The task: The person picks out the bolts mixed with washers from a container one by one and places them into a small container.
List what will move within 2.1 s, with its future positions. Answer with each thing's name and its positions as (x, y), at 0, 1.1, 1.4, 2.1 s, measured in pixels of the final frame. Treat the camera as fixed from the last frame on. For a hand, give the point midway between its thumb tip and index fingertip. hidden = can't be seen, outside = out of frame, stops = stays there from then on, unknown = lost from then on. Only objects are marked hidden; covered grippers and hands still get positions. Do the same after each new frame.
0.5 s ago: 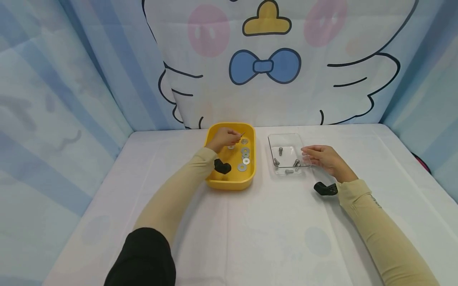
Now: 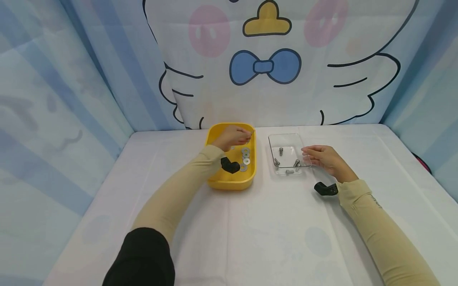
small silver bolt: (250, 133) (284, 138) (288, 143) (285, 157)
left hand: (252, 136) (282, 141) (286, 142) (291, 145)

